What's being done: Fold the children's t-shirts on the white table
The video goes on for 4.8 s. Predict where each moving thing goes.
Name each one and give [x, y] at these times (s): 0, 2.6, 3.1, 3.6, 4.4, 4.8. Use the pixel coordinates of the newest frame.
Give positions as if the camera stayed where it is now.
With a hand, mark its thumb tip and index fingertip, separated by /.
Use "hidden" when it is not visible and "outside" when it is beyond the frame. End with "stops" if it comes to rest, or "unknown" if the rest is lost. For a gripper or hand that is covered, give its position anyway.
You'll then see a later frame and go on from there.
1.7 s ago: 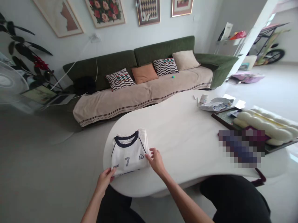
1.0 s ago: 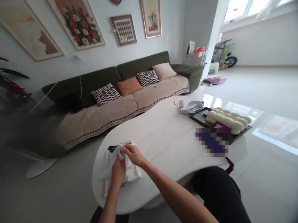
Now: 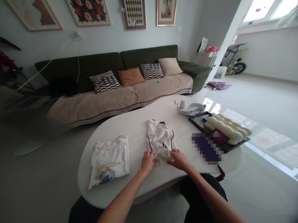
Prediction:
white number 7 jersey with navy trim: [160, 139] [158, 150] stops
white t-shirt with blue and yellow cartoon: [110, 161] [110, 161] [106, 170] [101, 182] [110, 174] [109, 171]
left hand: [156, 160]/[157, 155] [98, 163]/[98, 165] unknown
right hand: [169, 160]/[171, 157] [184, 158]/[182, 155] [185, 159]/[184, 158] [172, 160]/[170, 159] [172, 166]/[170, 165] [164, 169]/[160, 163]

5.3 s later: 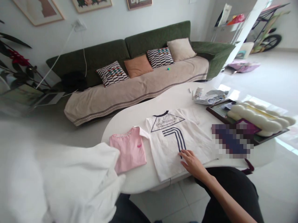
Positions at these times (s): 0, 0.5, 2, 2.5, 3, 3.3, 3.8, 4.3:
white number 7 jersey with navy trim: [174, 141] [174, 141] [174, 143] [181, 142] [182, 142] [181, 142] stops
white t-shirt with blue and yellow cartoon: [124, 158] [121, 154] [117, 141] stops
right hand: [184, 161]/[178, 155] [185, 162]/[179, 155] [175, 186]/[170, 183] [190, 167]/[192, 173] [190, 170]/[190, 172] [189, 169]/[188, 161] [159, 170]/[160, 154] [207, 150]/[204, 147]

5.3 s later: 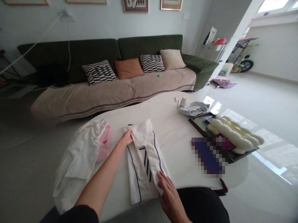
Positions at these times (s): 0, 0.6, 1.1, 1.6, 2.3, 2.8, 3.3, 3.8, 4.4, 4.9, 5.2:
white number 7 jersey with navy trim: [144, 160] [144, 162] [143, 159] [143, 159] [142, 190] [142, 159] [140, 157] [143, 154] [143, 158] [137, 154] [153, 156]
left hand: [134, 130]/[137, 131] [130, 132]/[127, 127] [152, 139]/[150, 130] [149, 177]/[149, 155] outside [131, 147]/[132, 144] [132, 145]/[131, 137] [135, 151]/[131, 141] [133, 166]/[136, 166] [140, 162]/[144, 154] [132, 163]/[130, 157]
right hand: [165, 193]/[156, 181] [154, 204]/[149, 187] [146, 178]/[145, 164] [171, 198]/[159, 178] outside [148, 142]/[147, 140] [146, 142]/[147, 133] [150, 145]/[155, 137] [131, 183]/[135, 161] [150, 157]/[147, 150] [172, 159]/[172, 154]

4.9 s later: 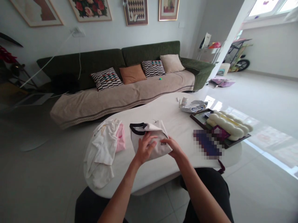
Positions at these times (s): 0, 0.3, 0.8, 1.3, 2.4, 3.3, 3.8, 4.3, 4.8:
white number 7 jersey with navy trim: [151, 139] [162, 145] [163, 145] [168, 117] [172, 111] stops
white t-shirt with blue and yellow cartoon: [103, 146] [103, 146] [103, 146] [103, 146] [102, 144] [126, 165] stops
left hand: [155, 142]/[157, 138] [145, 151]/[143, 146] [157, 154]/[156, 156] [163, 124]/[159, 121] [112, 155]/[111, 151] [150, 212]/[154, 204] [149, 175]/[149, 167] [148, 175]/[151, 174] [149, 175]/[151, 172]
right hand: [161, 141]/[158, 137] [178, 146]/[178, 143] [174, 151]/[174, 149] [178, 120]/[179, 118] [164, 170]/[162, 162] [161, 170]/[159, 166] [157, 169]/[158, 169] [151, 157]/[150, 157] [150, 139]/[146, 138]

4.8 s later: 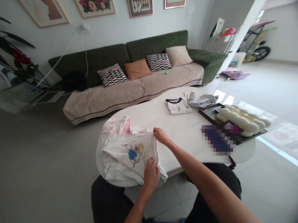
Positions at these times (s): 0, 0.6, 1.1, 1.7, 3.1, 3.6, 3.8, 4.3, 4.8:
white t-shirt with blue and yellow cartoon: [134, 156] [146, 112] [152, 105] [165, 108] [171, 109] [165, 129] [161, 135] stops
left hand: [156, 168]/[158, 164] [116, 95]/[116, 91] [120, 78]/[122, 80] [130, 111]/[131, 108] [126, 107]/[123, 107] [137, 136]/[135, 137] [137, 144]/[134, 145] [137, 150]/[136, 153] [142, 158]/[141, 156]
right hand: [156, 134]/[153, 133] [168, 84]/[165, 80] [183, 71]/[179, 77] [197, 63]/[192, 63] [230, 72]/[225, 74] [160, 88]/[156, 88] [153, 123]/[149, 118] [182, 151]/[180, 142] [189, 139]/[190, 139]

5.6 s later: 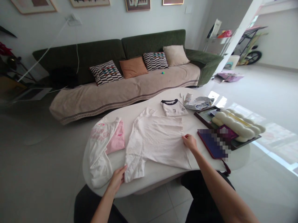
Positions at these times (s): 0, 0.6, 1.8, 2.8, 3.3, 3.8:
left hand: [128, 166]/[130, 167] [126, 159]/[124, 158] [133, 139]/[133, 138] [136, 126]/[135, 127] [134, 123]/[133, 124] [132, 124]/[132, 122]
right hand: [183, 137]/[183, 140] [183, 123]/[184, 125] [174, 136]/[175, 129] unknown

